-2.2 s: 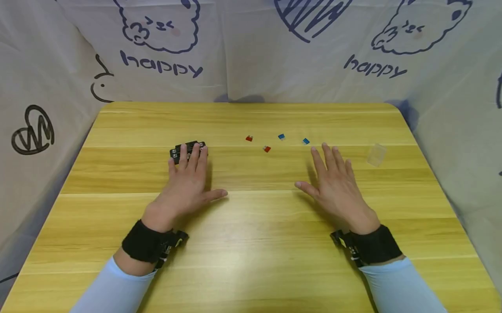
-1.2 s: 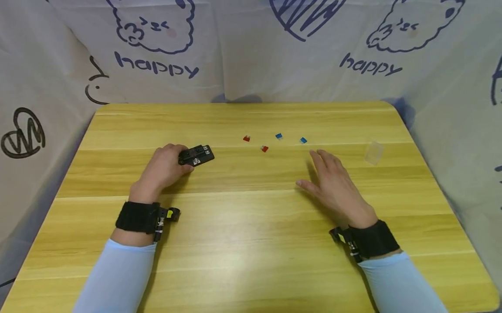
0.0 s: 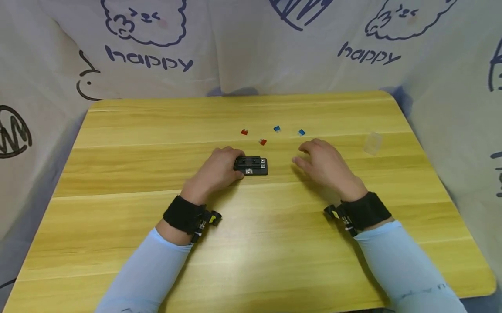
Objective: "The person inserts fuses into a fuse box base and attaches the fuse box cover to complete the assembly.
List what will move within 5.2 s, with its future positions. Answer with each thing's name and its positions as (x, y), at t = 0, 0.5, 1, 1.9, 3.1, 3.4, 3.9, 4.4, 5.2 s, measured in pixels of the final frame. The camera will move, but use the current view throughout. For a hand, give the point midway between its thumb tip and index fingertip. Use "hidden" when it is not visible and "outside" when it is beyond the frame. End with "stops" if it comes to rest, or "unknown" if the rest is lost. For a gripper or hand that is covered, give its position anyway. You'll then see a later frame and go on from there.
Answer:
blue blade fuse: (302, 132) (302, 132) (302, 132) hidden (245, 146) (243, 153) (243, 156) (242, 156) hidden
right hand: (293, 155) (296, 145) (302, 131) (297, 136) (246, 147) (243, 153) (244, 156) stops

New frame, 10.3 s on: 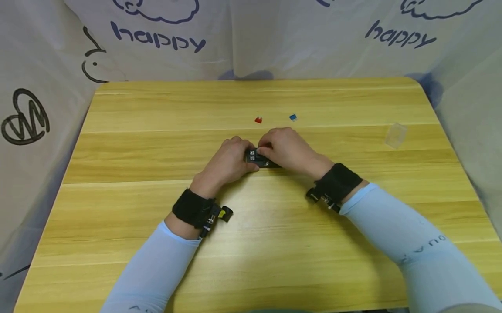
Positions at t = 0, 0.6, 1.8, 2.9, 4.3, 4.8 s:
blue blade fuse: (293, 117) (293, 117) (295, 119) (295, 118) (263, 150) (262, 151)
right hand: (257, 150) (291, 120) (290, 121) (291, 121) (261, 152) (260, 152)

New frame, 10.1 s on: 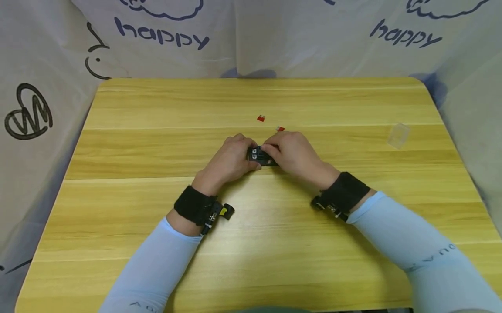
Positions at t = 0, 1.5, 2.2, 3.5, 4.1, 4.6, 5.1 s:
red blade fuse: (281, 129) (281, 129) (280, 128) (278, 132) (276, 143) (276, 145) hidden
right hand: (261, 149) (277, 125) (278, 131) (276, 133) (276, 144) (275, 147) (273, 148)

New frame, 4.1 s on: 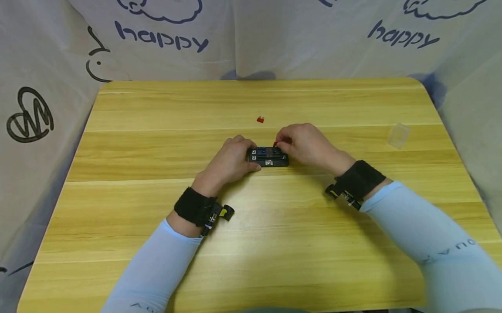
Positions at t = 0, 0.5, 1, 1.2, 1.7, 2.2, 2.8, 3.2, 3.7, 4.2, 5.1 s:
right hand: (275, 145) (274, 148) (273, 149) (272, 148) (272, 149) (272, 149) (272, 150) (272, 150) (272, 150) (272, 150) (269, 131)

